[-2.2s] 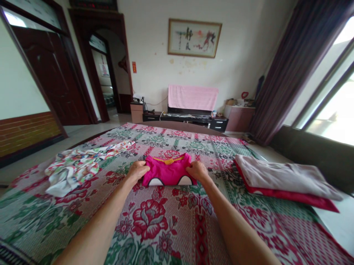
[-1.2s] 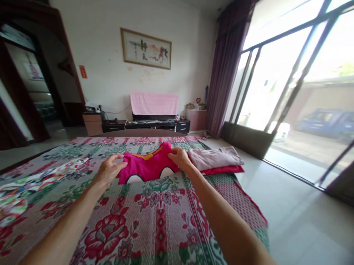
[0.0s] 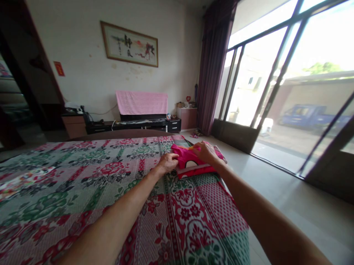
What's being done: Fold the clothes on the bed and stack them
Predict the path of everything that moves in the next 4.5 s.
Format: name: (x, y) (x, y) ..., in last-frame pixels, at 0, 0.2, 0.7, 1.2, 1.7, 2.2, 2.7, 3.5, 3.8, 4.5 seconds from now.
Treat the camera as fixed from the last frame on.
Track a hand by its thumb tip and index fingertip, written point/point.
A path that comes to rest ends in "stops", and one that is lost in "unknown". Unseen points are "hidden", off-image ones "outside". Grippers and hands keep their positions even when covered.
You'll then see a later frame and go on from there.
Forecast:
white shirt with colorful cartoon print: (19, 183) (19, 183) (19, 183) (19, 183) outside outside (18, 222) (55, 203) (73, 198) (76, 194)
left hand: (176, 163)/(180, 157) (166, 165)/(171, 161) (98, 187)/(107, 185) (46, 209)/(56, 204) outside (1, 210)/(6, 213) (14, 206)/(18, 205) (42, 207)/(40, 217) (46, 204)/(53, 205) (60, 185)/(72, 183)
right hand: (195, 148)/(194, 148) (185, 153)/(186, 150) (164, 154)/(163, 150) (117, 180)/(114, 180) (118, 180)/(115, 181) (118, 178)/(115, 179) (106, 179)/(106, 181) (123, 162)/(125, 166) (134, 161)/(136, 158) (103, 201)/(95, 205)

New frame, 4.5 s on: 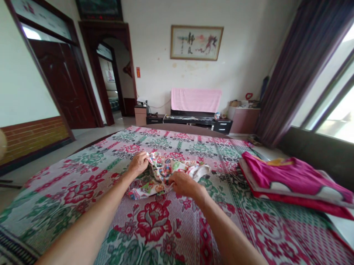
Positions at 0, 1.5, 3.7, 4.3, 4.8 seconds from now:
white shirt with colorful cartoon print: (166, 174) (172, 171) (170, 167) (175, 167) (171, 157)
left hand: (146, 159)/(151, 160) (145, 168)/(145, 168) (142, 166)/(145, 163) (142, 163)/(144, 163) (144, 137)/(144, 137)
right hand: (175, 185)/(169, 186) (191, 183)/(193, 180) (199, 171)/(202, 165) (214, 171)/(211, 172) unknown

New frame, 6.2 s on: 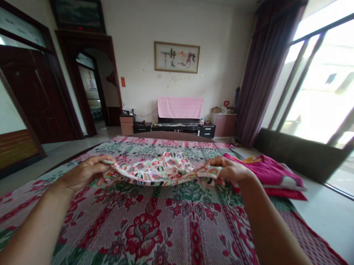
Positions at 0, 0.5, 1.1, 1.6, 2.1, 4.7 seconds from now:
white shirt with colorful cartoon print: (163, 169) (156, 163) (156, 170) (154, 168) (155, 163) (153, 184)
left hand: (115, 170)/(118, 166) (127, 143)/(122, 135) (110, 191)/(119, 181) (119, 179)/(122, 178) (115, 170)/(118, 169) (111, 179)/(114, 180)
right hand: (213, 177)/(206, 175) (184, 133)/(184, 129) (194, 181)/(192, 177) (187, 173)/(186, 173) (190, 160)/(189, 165) (188, 177)/(185, 177)

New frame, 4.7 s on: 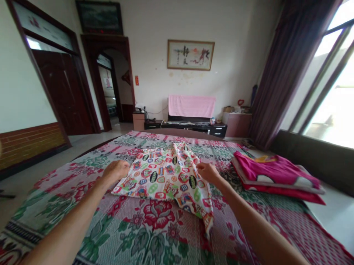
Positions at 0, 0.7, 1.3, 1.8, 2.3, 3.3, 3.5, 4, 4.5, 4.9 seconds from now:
left hand: (130, 167)/(131, 168) (138, 163)/(139, 165) (141, 157)/(142, 159) (142, 151)/(142, 148) (145, 162)/(146, 160) (174, 206)/(185, 198) (176, 202)/(190, 198) (179, 193)/(183, 197) (178, 194)/(181, 200) (180, 201)/(177, 207)
right hand: (198, 171)/(195, 171) (199, 158)/(199, 161) (194, 161)/(192, 161) (194, 161)/(193, 162) (194, 161)/(192, 161) (206, 193)/(200, 194) (206, 194)/(200, 196) (207, 193)/(201, 193) (203, 223)/(192, 208) (200, 216)/(199, 221)

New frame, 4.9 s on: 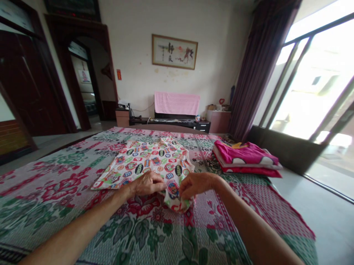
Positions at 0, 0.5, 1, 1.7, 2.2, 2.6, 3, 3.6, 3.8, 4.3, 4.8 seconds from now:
white shirt with colorful cartoon print: (149, 163) (155, 167) (155, 167) (152, 167) (154, 162) (153, 159) stops
right hand: (183, 197)/(183, 202) (192, 166)/(195, 168) (192, 167)/(192, 164) (182, 212)/(181, 206) (186, 181)/(185, 184) (181, 165)/(181, 166) (186, 149)/(186, 153) (188, 162)/(189, 165) (188, 158)/(189, 162) (189, 161)/(189, 164) (189, 164)/(190, 167)

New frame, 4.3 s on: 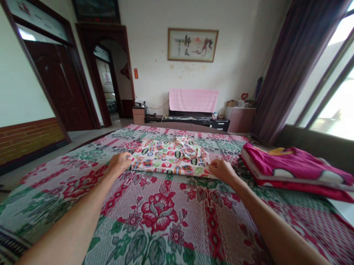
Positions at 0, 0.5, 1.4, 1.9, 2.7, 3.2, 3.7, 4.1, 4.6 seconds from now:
white shirt with colorful cartoon print: (168, 157) (169, 158) (171, 159) (171, 165) (172, 165) (173, 165) (172, 165) (173, 167) (173, 170)
left hand: (129, 160)/(130, 157) (135, 163)/(126, 167) (130, 160)/(133, 158) unknown
right hand: (210, 167)/(210, 169) (210, 170)/(211, 174) (215, 171)/(212, 171) (213, 168)/(215, 172) (198, 159)/(195, 156) (206, 150)/(203, 150) (195, 147)/(195, 145) (197, 144)/(195, 144) (198, 147)/(197, 149)

